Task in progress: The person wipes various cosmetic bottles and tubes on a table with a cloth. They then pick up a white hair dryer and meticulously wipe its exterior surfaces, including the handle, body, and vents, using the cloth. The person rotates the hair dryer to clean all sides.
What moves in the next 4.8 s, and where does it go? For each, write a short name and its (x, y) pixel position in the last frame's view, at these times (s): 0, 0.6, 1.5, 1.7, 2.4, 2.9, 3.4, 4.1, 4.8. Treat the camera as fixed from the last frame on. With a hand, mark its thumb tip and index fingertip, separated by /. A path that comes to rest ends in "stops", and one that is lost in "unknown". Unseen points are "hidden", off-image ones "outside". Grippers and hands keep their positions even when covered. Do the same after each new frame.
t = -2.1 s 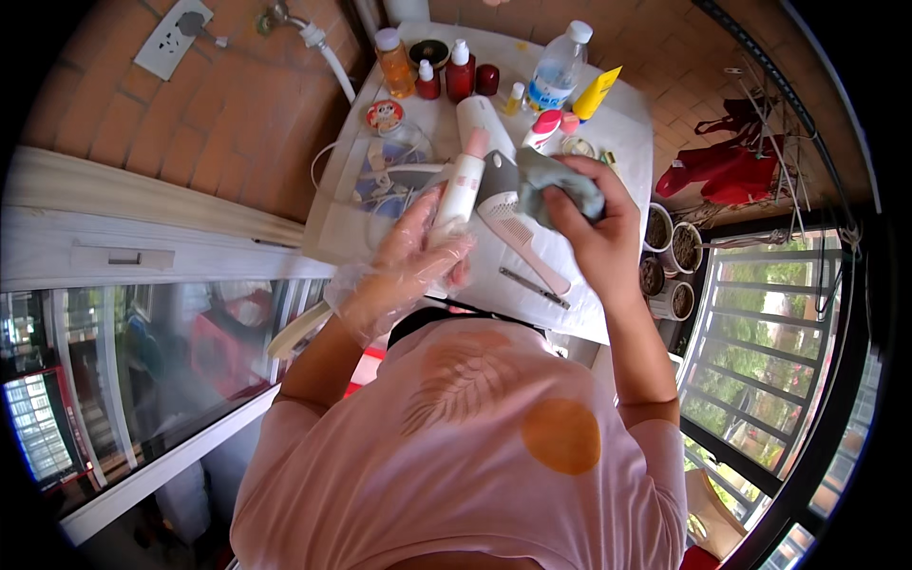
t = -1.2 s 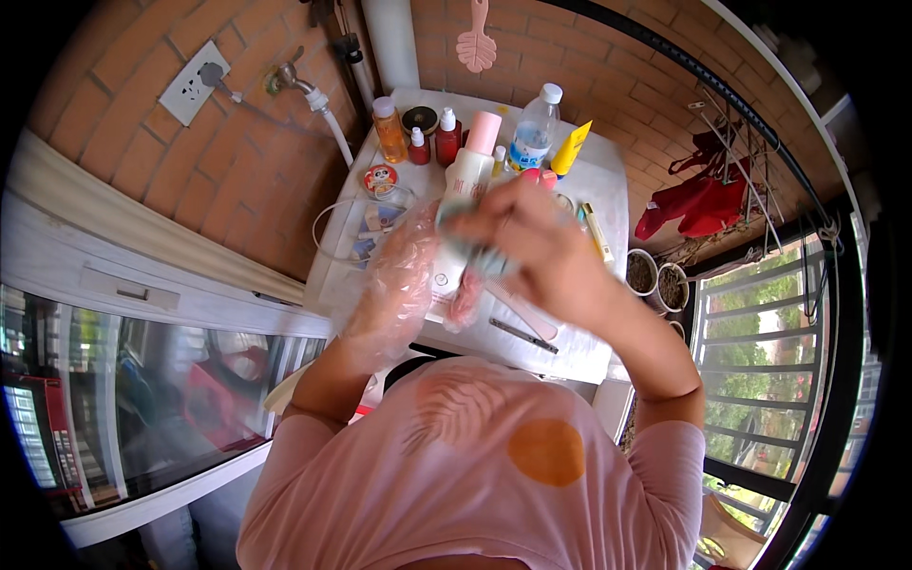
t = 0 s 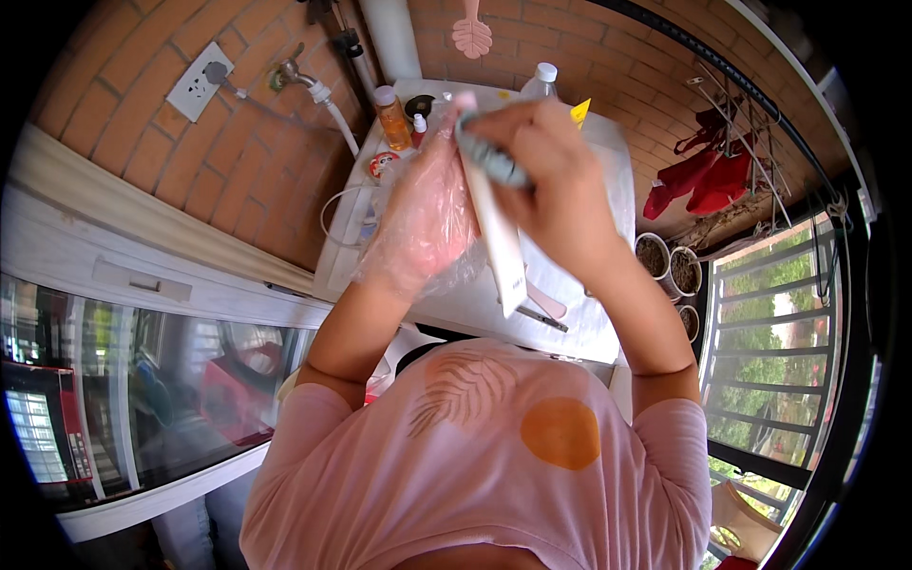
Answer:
white tube with pink cap: (489, 207) (440, 168) (440, 143) (469, 161) (496, 195) (502, 221) outside hidden hidden
grey-green cloth: (493, 157) (533, 236) (510, 270) (575, 162) (574, 244) (686, 155) (757, 91) (718, 97) (442, 264)
teal metallic tube: (421, 266) (421, 266) (421, 266) (421, 266) (421, 266) (421, 266) (421, 266) (421, 266) (461, 236)
left hand: (417, 106)/(477, 104) (350, 77)/(378, 93) (464, 130)/(457, 117) (479, 160)/(488, 139) (468, 200)/(495, 168) (482, 256)/(489, 219) (383, 163)/(380, 152) (400, 290)/(390, 286) (436, 287)/(439, 291)
right hand: (500, 170)/(486, 137) (524, 233)/(517, 206) (504, 269)/(498, 240) (595, 155)/(582, 137) (556, 199)/(532, 213) (552, 242)/(549, 221) (776, 54)/(758, 53) (733, 81)/(714, 77) (477, 291)/(444, 273)

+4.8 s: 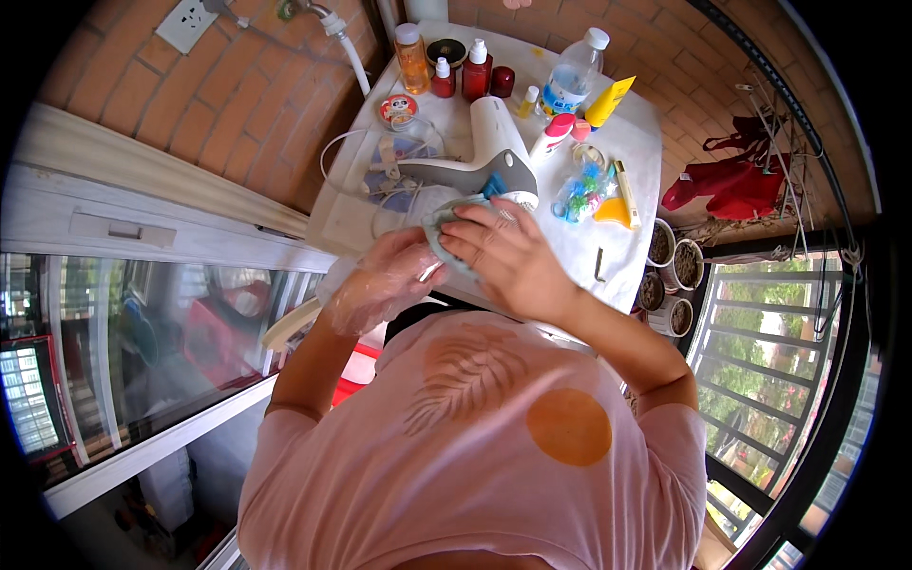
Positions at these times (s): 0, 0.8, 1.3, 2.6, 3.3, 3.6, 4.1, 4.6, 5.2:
grey-green cloth: (450, 231) (523, 144) (504, 160) (542, 221) (612, 197) (598, 240) (699, 138) (766, 52) (561, 277)
teal metallic tube: (477, 204) (520, 162) (520, 148) (494, 139) (502, 168) (513, 161) hidden hidden hidden
left hand: (441, 255)/(443, 258) (485, 217)/(496, 223) (505, 211)/(510, 216) (507, 123)/(512, 122) (511, 134)/(509, 138) (505, 125)/(507, 123) (401, 149)/(415, 134) (323, 209)/(316, 199) (447, 247)/(449, 239)
right hand: (486, 265)/(452, 242) (570, 135)/(535, 113) (530, 155)/(513, 160) (558, 171)/(529, 187) (596, 198)/(603, 164) (571, 240)/(584, 206) unknown

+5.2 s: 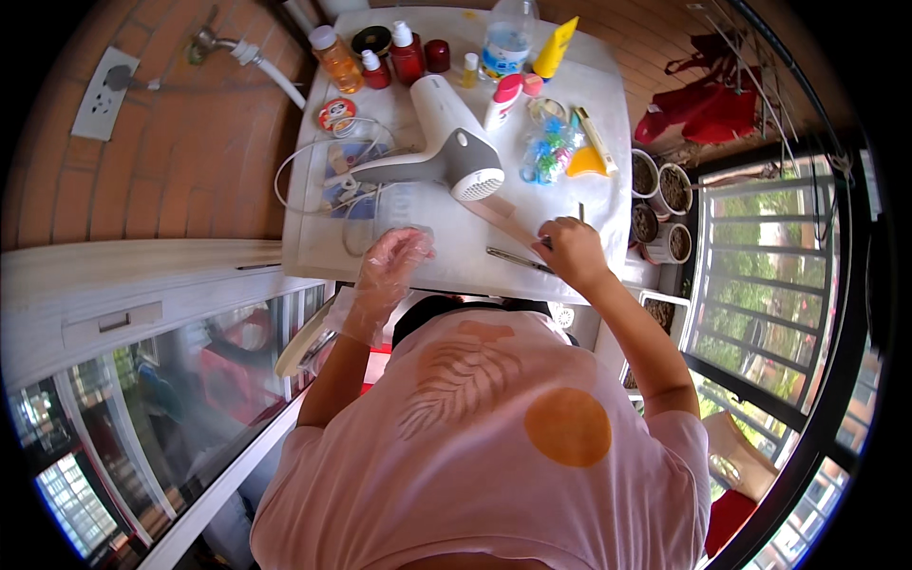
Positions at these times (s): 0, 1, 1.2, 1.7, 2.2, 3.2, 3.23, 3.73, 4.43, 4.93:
grey-green cloth: (547, 242) hidden hidden (668, 271) (843, 209) hidden hidden hidden hidden hidden
slim metal tweezers: (519, 259) (519, 259) (517, 262) (643, 195) hidden hidden hidden hidden hidden hidden
pink comb: (504, 221) (528, 229) stops
left hand: (422, 244)/(423, 235) (444, 246)/(445, 236) (442, 247)/(444, 240) (503, 236)/(502, 223) (539, 219)/(538, 202) (511, 206)/(508, 205) (510, 208)/(507, 205) (520, 216)/(515, 210) (512, 227)/(508, 220) (502, 231)/(501, 230)
right hand: (539, 244)/(546, 238) (552, 273)/(553, 271) (551, 277)/(553, 272) (653, 249)/(672, 241) (832, 174)/(831, 157) unknown

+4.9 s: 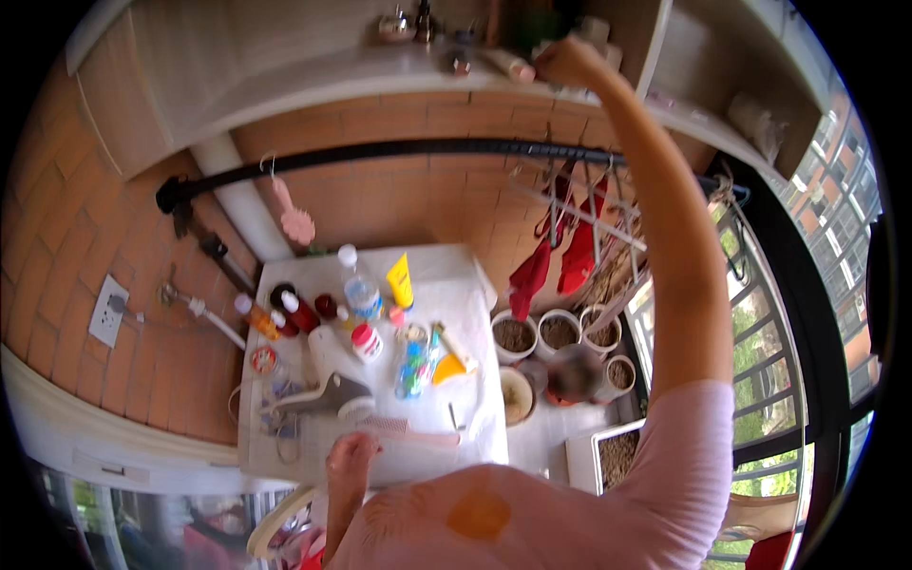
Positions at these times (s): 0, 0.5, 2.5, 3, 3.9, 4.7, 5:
grey-green cloth: hidden hidden hidden hidden hidden (543, 387) (529, 358)
slim white tube with gold cap: (456, 348) (456, 348) (387, 489) (406, 482) (442, 476) (437, 488) (417, 490)
left hand: (368, 439)/(371, 438) (362, 458)/(360, 450) (355, 474)/(359, 467) (385, 462)/(386, 457) (424, 460)/(416, 462) (415, 469)/(411, 471) (392, 471)/(394, 468)
right hand: (529, 71)/(540, 63) (584, 97)/(581, 109) (455, 345)/(453, 344) (579, 339)/(579, 340) (544, 393)/(545, 395) (533, 389)/(535, 387) (510, 363)/(511, 356)

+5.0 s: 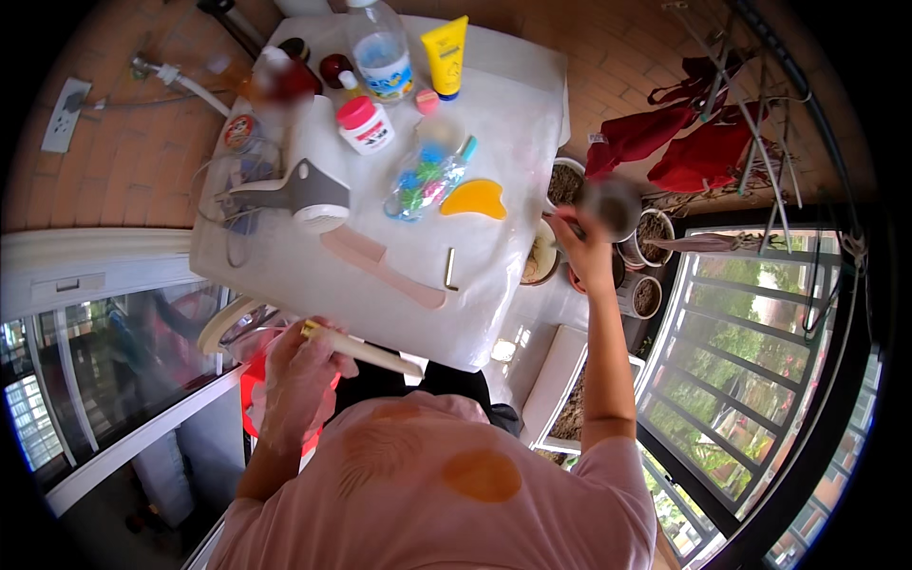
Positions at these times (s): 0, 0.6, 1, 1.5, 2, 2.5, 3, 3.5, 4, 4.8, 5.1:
grey-green cloth: (574, 228) (635, 225) (694, 224) (847, 232) hidden hidden hidden hidden hidden hidden hidden
slim white tube with gold cap: (362, 351) (280, 330) (288, 291) (314, 270) (272, 288) (258, 256) (276, 244) (275, 247) (273, 251) (282, 258) (287, 256)
clear bag of colorful clips: (423, 182) (423, 182) (433, 209) (806, 79) hidden hidden hidden hidden hidden hidden hidden
left hand: (323, 333)/(332, 324) (245, 318)/(259, 312) (247, 277)/(261, 268) (265, 252)/(276, 245) (230, 274)/(249, 271) (222, 250)/(236, 248) (239, 236)/(249, 235) (240, 237)/(251, 234) (238, 242)/(247, 237) (232, 244)/(238, 250) (239, 246)/(248, 246)
right hand: (548, 223)/(553, 213) (449, 188)/(461, 164) (463, 199)/(468, 166) (844, 148)/(832, 106) unknown

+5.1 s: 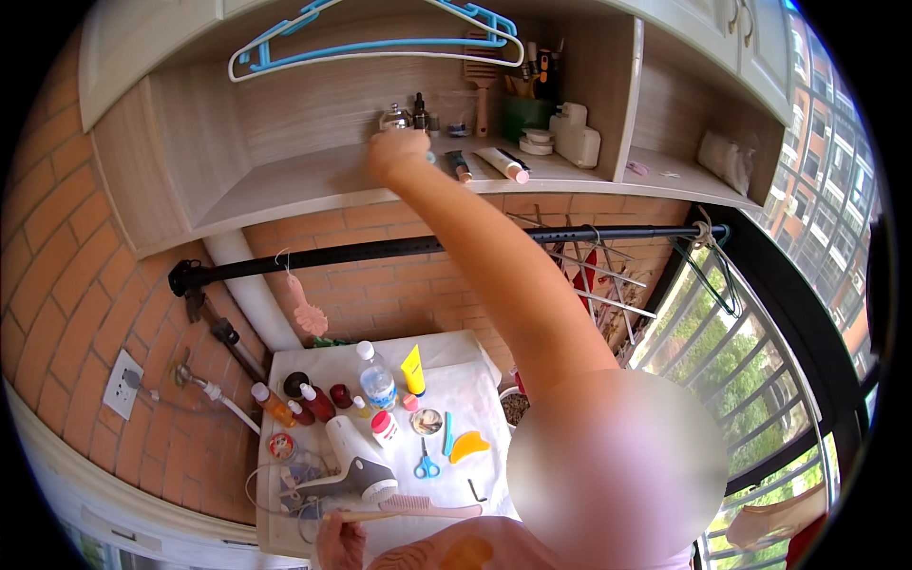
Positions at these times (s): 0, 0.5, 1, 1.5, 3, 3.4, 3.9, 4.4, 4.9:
grey-green cloth: (426, 157) (431, 144) (478, 138) (483, 138) (463, 472) (482, 514) (474, 501) (451, 471) (492, 448)
slim white tube with gold cap: (370, 514) (366, 519) (361, 507) (363, 507) (411, 474) (463, 503) (427, 462) (460, 495) (459, 478)
clear bag of colorful clips: hidden (408, 152) (445, 143) (441, 143) hidden hidden hidden hidden (451, 160)
left hand: (333, 515)/(339, 515) (334, 520)/(345, 521) (333, 506)/(340, 505) (334, 509)/(339, 507) (383, 475)/(383, 461) (433, 487)/(436, 468) (429, 475)/(443, 458) (452, 495)/(468, 487) (446, 501)/(445, 480)
right hand: (381, 163)/(385, 155) (413, 155)/(405, 143) (450, 146)/(442, 134) (446, 145)/(443, 129) (467, 479)/(458, 459) (463, 485)/(445, 516) (462, 477)/(452, 490) (461, 463)/(458, 459) (480, 438)/(482, 446)

